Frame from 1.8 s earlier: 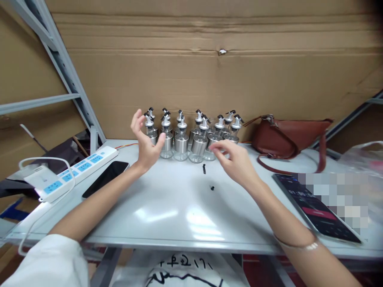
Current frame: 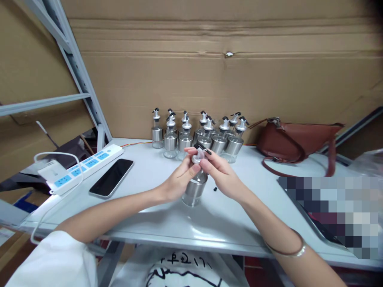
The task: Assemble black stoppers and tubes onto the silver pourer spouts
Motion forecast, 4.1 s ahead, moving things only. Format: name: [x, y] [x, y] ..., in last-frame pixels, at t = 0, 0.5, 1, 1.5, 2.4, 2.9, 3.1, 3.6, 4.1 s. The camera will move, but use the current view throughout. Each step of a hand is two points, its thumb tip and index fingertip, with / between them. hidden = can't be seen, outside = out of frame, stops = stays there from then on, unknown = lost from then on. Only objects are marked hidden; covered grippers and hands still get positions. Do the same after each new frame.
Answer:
glass bottle with steel sleeve: [194, 188] [195, 190] [195, 191] [196, 191] [184, 171] [159, 147] stops
silver pourer spout: [199, 157] [200, 159] [202, 156] [204, 154] [229, 140] [228, 146] [227, 145] [220, 149] [206, 157]
black rubber stopper: hidden hidden hidden [202, 163] [228, 147] [229, 152] [229, 152] [222, 155] [202, 162]
left hand: [201, 164]/[206, 154] [199, 165]/[206, 152] [203, 167]/[209, 155] [203, 169]/[211, 161] [189, 145]/[189, 138] [158, 126]/[155, 124] [154, 126]/[150, 124] [159, 136]/[154, 124] [176, 152]/[166, 145]
right hand: [200, 160]/[187, 152] [201, 165]/[191, 155] [203, 162]/[194, 155] [209, 156]/[197, 154] [241, 133]/[222, 140] [235, 135]/[220, 147] [236, 136]/[219, 148] [227, 140]/[213, 150] [202, 157]/[204, 157]

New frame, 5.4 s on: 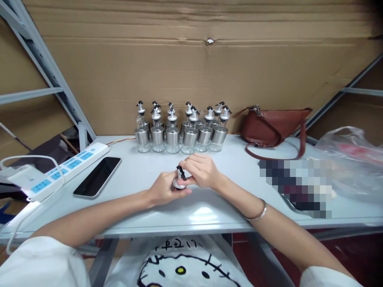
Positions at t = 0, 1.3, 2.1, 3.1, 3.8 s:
silver pourer spout: [180, 180] [183, 185] [182, 189] [178, 170] [179, 171]
black spout lever: [181, 172] hidden [191, 162] [196, 161] [196, 162]
small black spout cap: hidden hidden [183, 178] [175, 161] [176, 162]
left hand: [191, 191]/[178, 186] [188, 193]/[181, 194] [184, 197]/[179, 192] [184, 178]/[178, 176] [186, 179]/[179, 178]
right hand: [177, 184]/[179, 172] [184, 180]/[187, 177] [188, 154]/[197, 162] [201, 165]/[199, 164] [206, 160]/[196, 159]

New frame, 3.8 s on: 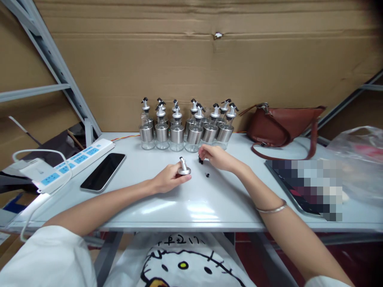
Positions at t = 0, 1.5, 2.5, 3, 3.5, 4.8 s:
silver pourer spout: [184, 168] [193, 184] [189, 169] [186, 168] [184, 167] [185, 175]
left hand: [190, 176]/[183, 175] [195, 195]/[185, 188] [191, 174]/[188, 178] [185, 163]/[186, 179] [185, 158]/[183, 179] [189, 169]/[185, 178]
right hand: [210, 158]/[200, 157] [189, 172]/[202, 178] [190, 156]/[201, 166] [193, 151]/[201, 164] [190, 164]/[193, 166] [187, 161]/[194, 175]

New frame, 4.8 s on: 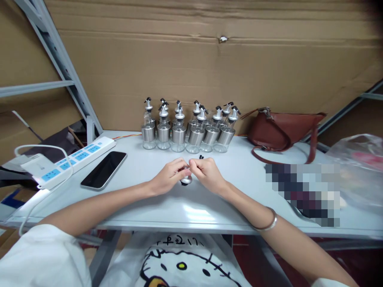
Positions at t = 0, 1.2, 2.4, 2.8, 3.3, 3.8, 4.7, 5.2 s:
silver pourer spout: [186, 175] [174, 169] [181, 169] [182, 169] [178, 170] [173, 175] [169, 153] [178, 175]
black rubber stopper: hidden [174, 174] [185, 169] [186, 169] [183, 170] [181, 177] [185, 150] [175, 157]
left hand: [191, 170]/[186, 178] [178, 159]/[177, 170] [181, 169]/[177, 175] [181, 172]/[175, 176] [178, 165]/[167, 178] [179, 169]/[163, 178] [168, 158]/[172, 150] [177, 175]/[178, 176]
right hand: [189, 161]/[195, 176] [209, 170]/[209, 174] [184, 168]/[188, 174] [183, 166]/[192, 176] [184, 172]/[192, 180] [181, 182]/[188, 185] [185, 153]/[188, 158] [181, 158]/[173, 157]

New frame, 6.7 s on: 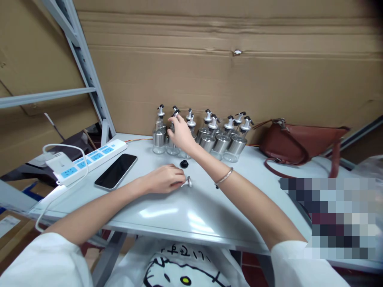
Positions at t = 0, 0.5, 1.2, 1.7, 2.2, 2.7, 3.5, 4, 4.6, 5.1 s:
glass bottle with steel sleeve: [173, 142] [168, 152] [166, 171] [164, 179] [163, 178] [167, 162] [174, 142] stops
silver pourer spout: [176, 116] [169, 127] [167, 143] [171, 154] [169, 146] [182, 130] [210, 143] [192, 170] [191, 184] [196, 198]
black spout lever: hidden hidden [165, 137] [171, 148] [170, 137] hidden hidden [197, 165] [192, 176] [204, 167]
left hand: [182, 183]/[183, 186] [162, 145]/[155, 137] [165, 147]/[172, 140] [164, 155]/[175, 146] [164, 151]/[173, 149] [170, 151]/[173, 145] [179, 132]/[177, 119] [195, 183]/[188, 160] [199, 194]/[193, 190] [201, 204]/[197, 201]
right hand: [170, 130]/[168, 123] [166, 134]/[163, 129] [166, 147]/[163, 146] [168, 160]/[163, 149] [169, 150]/[167, 150] [190, 125]/[177, 132] [207, 147]/[207, 151] [195, 175]/[192, 168] [192, 185]/[192, 174] [192, 193]/[193, 186]

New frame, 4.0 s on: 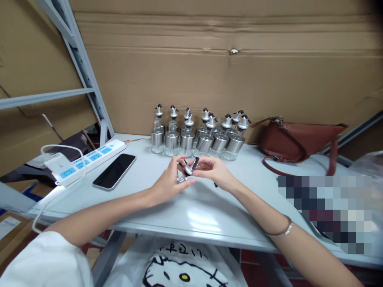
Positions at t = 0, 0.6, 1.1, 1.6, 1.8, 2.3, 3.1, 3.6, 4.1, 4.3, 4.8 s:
silver pourer spout: [189, 168] [189, 183] [193, 196] [194, 202] [191, 199] [201, 208] [200, 203] [199, 194] [200, 195] [200, 195] [198, 186]
black spout lever: [195, 163] [189, 175] [202, 165] [211, 159] [215, 156] [216, 172] [212, 169] [214, 169] [212, 169] [212, 169] hidden
left hand: [193, 181]/[186, 159] [197, 192]/[191, 188] [198, 202]/[195, 199] [199, 211]/[195, 205] [190, 203]/[192, 199] [193, 208]/[202, 207] [193, 206]/[203, 201] [195, 200]/[202, 192] [196, 201]/[203, 194] [195, 200]/[203, 193] [196, 192]/[198, 186]
right hand: [192, 174]/[190, 166] [189, 183]/[190, 173] [190, 191]/[191, 184] [207, 157]/[205, 167] [221, 155]/[214, 155] [220, 167]/[217, 170] [213, 162]/[211, 162] [221, 165]/[218, 169] [218, 169]/[211, 171] [219, 169]/[212, 171] [202, 177]/[211, 184]

